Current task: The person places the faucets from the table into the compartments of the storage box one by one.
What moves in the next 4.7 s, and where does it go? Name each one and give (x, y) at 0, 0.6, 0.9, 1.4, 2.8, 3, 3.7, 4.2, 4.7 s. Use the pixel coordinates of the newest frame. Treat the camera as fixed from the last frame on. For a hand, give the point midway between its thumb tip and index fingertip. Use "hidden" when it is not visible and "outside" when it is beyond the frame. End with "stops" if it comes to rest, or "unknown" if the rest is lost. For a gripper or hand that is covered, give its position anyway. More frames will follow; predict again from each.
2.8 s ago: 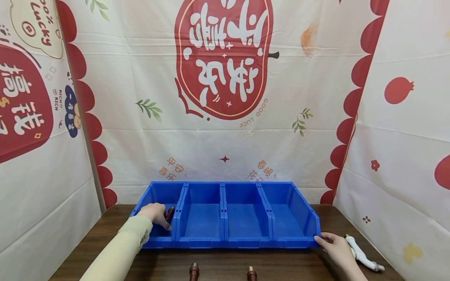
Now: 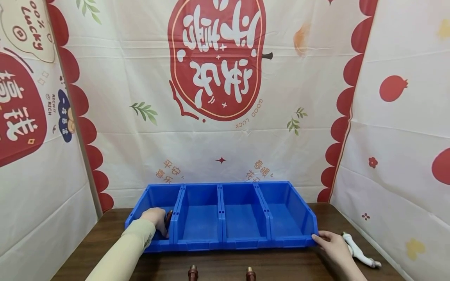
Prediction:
reddish-brown faucet: (167, 219) (167, 219) (168, 219) (167, 222) (159, 224) stops
reddish-brown faucet: (193, 275) (193, 275) (193, 275) (193, 275) (193, 275) (193, 275) outside outside outside
left hand: (172, 231) (172, 231) (172, 231) (171, 225) (175, 218) (183, 231) outside outside outside

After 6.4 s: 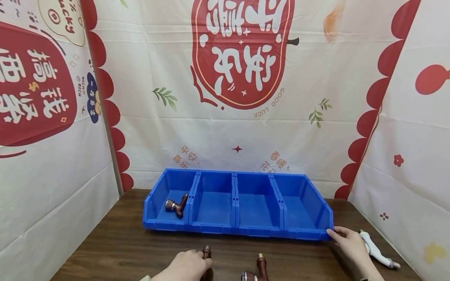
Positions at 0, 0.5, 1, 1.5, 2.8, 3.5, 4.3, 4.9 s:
reddish-brown faucet: (207, 263) (208, 262) (209, 260) (210, 260) (211, 258) (212, 257) (213, 251) (214, 246)
left hand: (217, 279) (219, 278) (220, 278) (222, 277) (226, 275) (227, 272) (226, 269) (227, 263)

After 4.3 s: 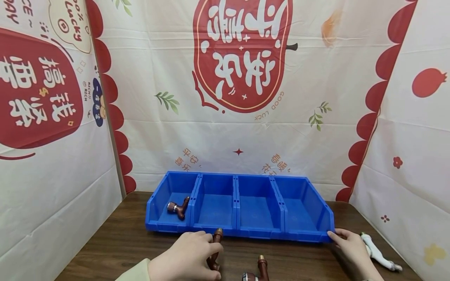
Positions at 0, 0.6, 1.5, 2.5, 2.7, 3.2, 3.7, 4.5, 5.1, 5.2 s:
reddish-brown faucet: (214, 251) (215, 246) (215, 236) (218, 222) (218, 220) (217, 215) (217, 213) (216, 209) stops
left hand: (227, 269) (227, 263) (230, 250) (234, 236) (234, 233) (234, 228) (233, 225) (231, 221) stops

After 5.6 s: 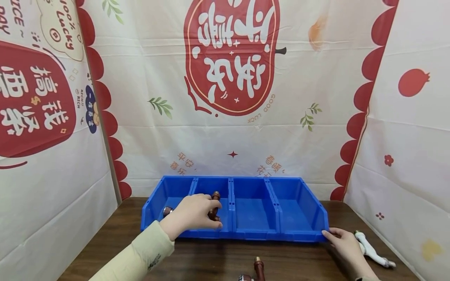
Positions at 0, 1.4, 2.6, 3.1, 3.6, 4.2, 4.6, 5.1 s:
reddish-brown faucet: (213, 208) (213, 206) (210, 203) (208, 203) (209, 201) (209, 199) stops
left hand: (229, 219) (228, 217) (226, 211) (224, 211) (224, 209) (224, 207) stops

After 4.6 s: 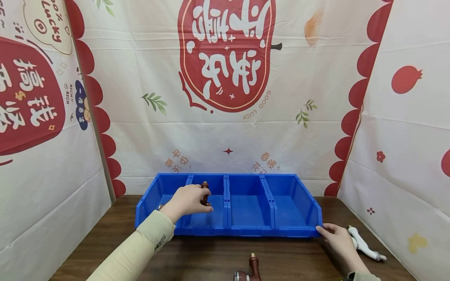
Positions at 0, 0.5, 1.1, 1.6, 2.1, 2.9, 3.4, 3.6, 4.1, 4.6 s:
reddish-brown faucet: (204, 196) (204, 195) (204, 193) (206, 190) (208, 187) stops
left hand: (219, 204) (219, 203) (220, 200) (221, 197) (223, 194) stops

